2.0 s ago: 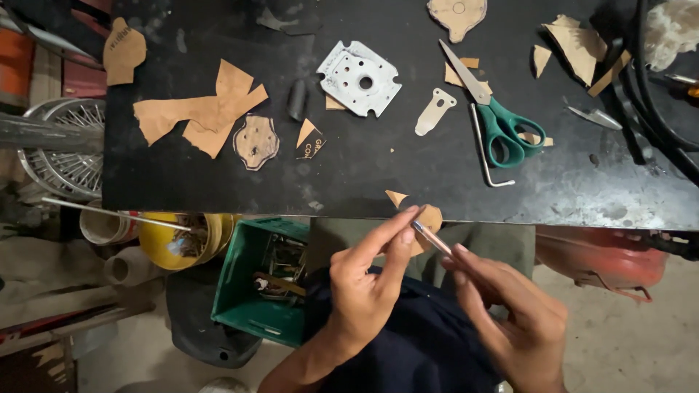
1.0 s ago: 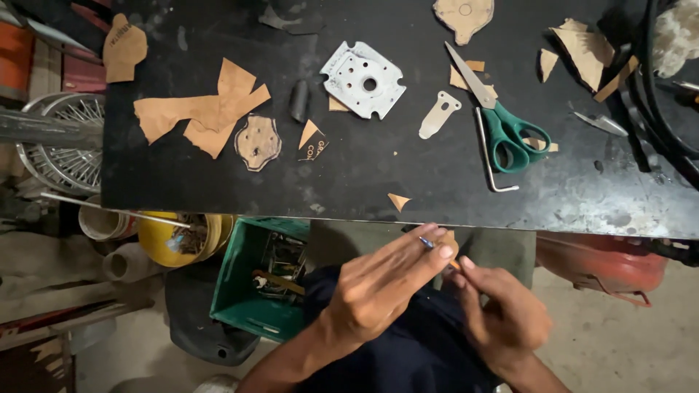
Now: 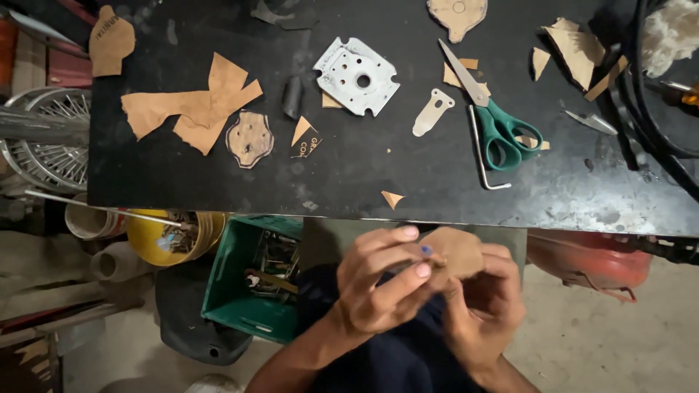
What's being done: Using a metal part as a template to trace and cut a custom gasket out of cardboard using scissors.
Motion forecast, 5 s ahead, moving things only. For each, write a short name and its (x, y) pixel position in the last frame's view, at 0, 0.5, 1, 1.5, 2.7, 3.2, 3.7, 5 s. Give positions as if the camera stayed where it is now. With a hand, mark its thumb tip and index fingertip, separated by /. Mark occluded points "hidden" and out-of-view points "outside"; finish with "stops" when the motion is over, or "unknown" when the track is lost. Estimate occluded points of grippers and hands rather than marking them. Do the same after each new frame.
cardboard gasket cutout with marked holes: (452, 254) (454, 272) (467, 276) (456, 283) (440, 234) (436, 234) (435, 238) (439, 225)
orange ballpoint pen with blue end: (430, 255) (418, 258) (453, 276) (444, 271) (454, 275) (442, 277) (445, 279) (441, 255)
left hand: (443, 273)/(424, 272) (428, 277)/(442, 270) (431, 289)/(426, 285) (417, 274)/(431, 275) (422, 263)/(400, 212) (440, 260)/(425, 221) (434, 261)/(433, 223) (440, 256)/(454, 229)
right hand: (448, 274)/(464, 264) (448, 283)/(449, 298) (444, 281)/(457, 263) (440, 282)/(439, 269) (447, 283)/(466, 275) (454, 287)/(456, 290) (452, 291)/(462, 300) (459, 282)/(461, 277)

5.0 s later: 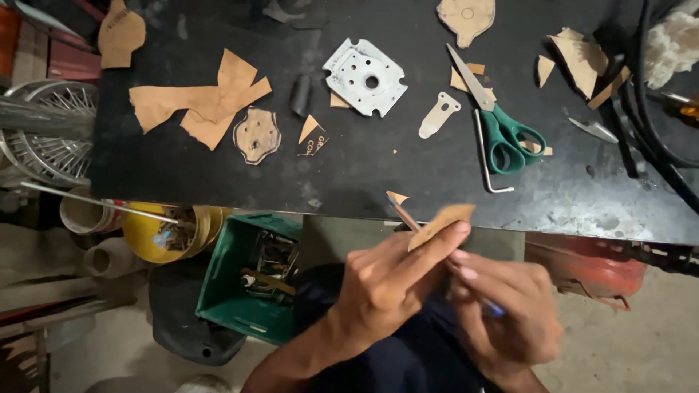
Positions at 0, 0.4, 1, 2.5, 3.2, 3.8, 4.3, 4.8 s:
cardboard gasket cutout with marked holes: (441, 224) (383, 157) (378, 165) stops
orange ballpoint pen with blue end: (442, 253) (607, 247) (529, 197) (409, 118) (409, 119) (509, 168) (621, 215) (451, 73)
silver metal plate with holes: (366, 77) (366, 77) (381, 81) (398, 81) (397, 80) (387, 89) (390, 91) (378, 88)
left hand: (444, 253)/(458, 225) (405, 177)/(377, 115) (374, 127)/(372, 37) (365, 110)/(412, 37) (367, 113)/(409, 42) (364, 124)/(400, 43) (352, 152)/(368, 109) (352, 207)/(357, 190)
right hand: (460, 280)/(462, 275) (649, 307)/(642, 274) (545, 215)/(576, 213) (404, 133)/(419, 128) (407, 133)/(419, 131) (531, 185)/(555, 189) outside/(675, 211) (409, 112)/(396, 56)

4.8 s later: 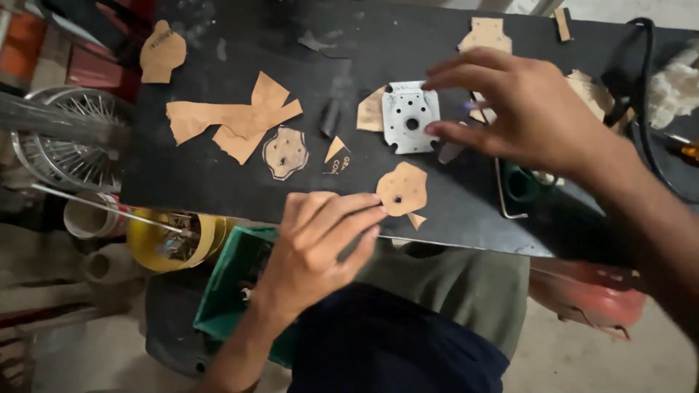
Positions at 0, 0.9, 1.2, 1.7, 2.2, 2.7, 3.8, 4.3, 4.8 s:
orange ballpoint pen with blue end: (476, 106) (471, 107) (437, 206) (436, 198) (439, 187) (441, 189) (456, 218) (451, 195) (445, 167)
silver metal plate with holes: (411, 117) (435, 96) (398, 188) (394, 181) (399, 189) (402, 197) (404, 195) stops
left hand: (379, 225)/(385, 209) (377, 232)/(383, 206) (357, 208)/(356, 189) (381, 199)/(361, 160) (381, 196)/(363, 164) (380, 195)/(366, 170) (381, 196)/(378, 173) (395, 270)/(398, 195) (391, 272)/(402, 203)
right hand: (434, 139)/(425, 88) (444, 163)/(443, 46) (404, 236)/(426, 145) (399, 230)/(428, 157) (408, 230)/(429, 158) (410, 235)/(430, 165) (430, 259)/(452, 184) unknown

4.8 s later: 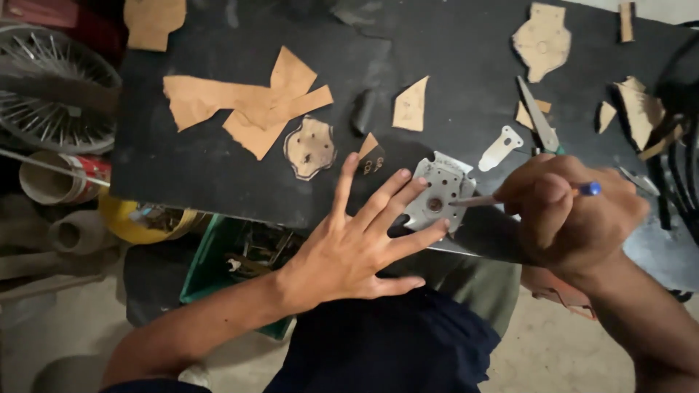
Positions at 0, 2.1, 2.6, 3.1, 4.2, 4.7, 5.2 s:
cardboard gasket cutout with marked holes: (441, 196) (441, 196) (441, 196) (441, 196) (495, 319) (559, 329) (553, 336)
orange ballpoint pen with blue end: (519, 196) (659, 198) (691, 160) (660, 169) stops
silver metal plate with holes: (439, 195) (439, 195) (449, 188) (407, 109) stops
green-handled scissors: (547, 139) (547, 139) (547, 139) (547, 139) outside (531, 390) (532, 385)
left hand: (425, 286)/(451, 220) (437, 259)/(471, 178) (445, 233)/(491, 145) (457, 203)/(477, 128) (504, 355)/(475, 378) (578, 363)/(565, 356) (573, 363)/(559, 353)
right hand: (550, 180)/(507, 182) outside/(685, 222) (685, 221)/(695, 191) (632, 211)/(641, 194) outside/(572, 375) outside/(522, 388) outside/(519, 379)

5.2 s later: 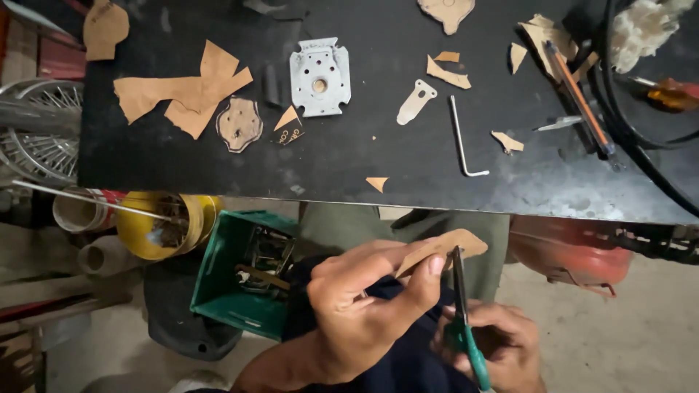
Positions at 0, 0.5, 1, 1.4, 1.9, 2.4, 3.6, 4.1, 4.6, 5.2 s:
cardboard gasket cutout with marked holes: (443, 250) (436, 255) (441, 250) (436, 241) (437, 241) (436, 239) (428, 224) stops
left hand: (436, 258)/(430, 254) (426, 263)/(418, 269) (432, 256)/(424, 265) (427, 249)/(423, 253) (428, 248)/(428, 242) (425, 247)/(421, 248) (415, 230)/(417, 217) (416, 226)/(401, 225) (413, 222)/(406, 231) (411, 219)/(411, 216)
right hand: (455, 364)/(453, 317) (434, 348)/(442, 312) (437, 345)/(444, 315) (440, 343)/(449, 309) (443, 339)/(450, 306) (440, 339)/(449, 306) (448, 355)/(440, 304) (444, 353)/(446, 310) (434, 346)/(442, 309) (456, 356)/(451, 316)

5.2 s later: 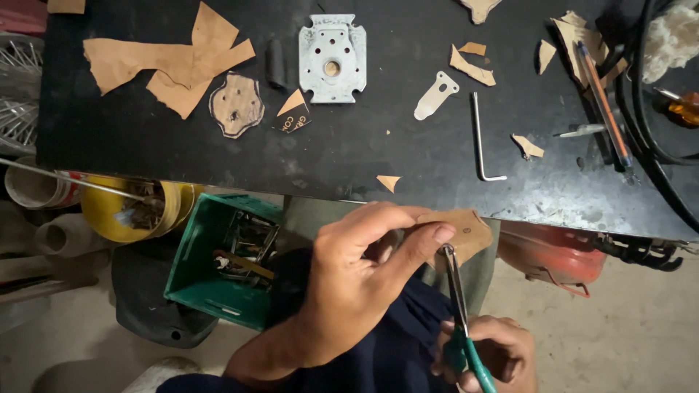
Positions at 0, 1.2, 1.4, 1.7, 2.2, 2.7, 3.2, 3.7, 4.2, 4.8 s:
cardboard gasket cutout with marked holes: (460, 235) (460, 240) (457, 240) (453, 230) (461, 245) (467, 250) (462, 251) (459, 258) (457, 279) (470, 253)
green-handled scissors: (461, 327) (456, 325) (451, 324) (448, 321) (461, 334) (458, 330) (453, 328) (449, 334) (577, 294) (556, 263)
left hand: (444, 234)/(440, 229) (447, 239)/(437, 240) (445, 240)/(438, 225) (426, 231)/(432, 182) (448, 232)/(444, 214) (452, 234)/(453, 215) (447, 232)/(451, 216) (451, 237)/(451, 221) (463, 250)/(467, 233) (448, 252)/(447, 249)
right hand: (465, 371)/(457, 327) (442, 365)/(446, 325) (433, 360)/(436, 321) (439, 363)/(432, 319) (469, 374)/(446, 335) (466, 373)/(447, 340) (452, 370)/(440, 328) (445, 372)/(438, 327) (511, 337)/(508, 284) (488, 283)/(508, 252)

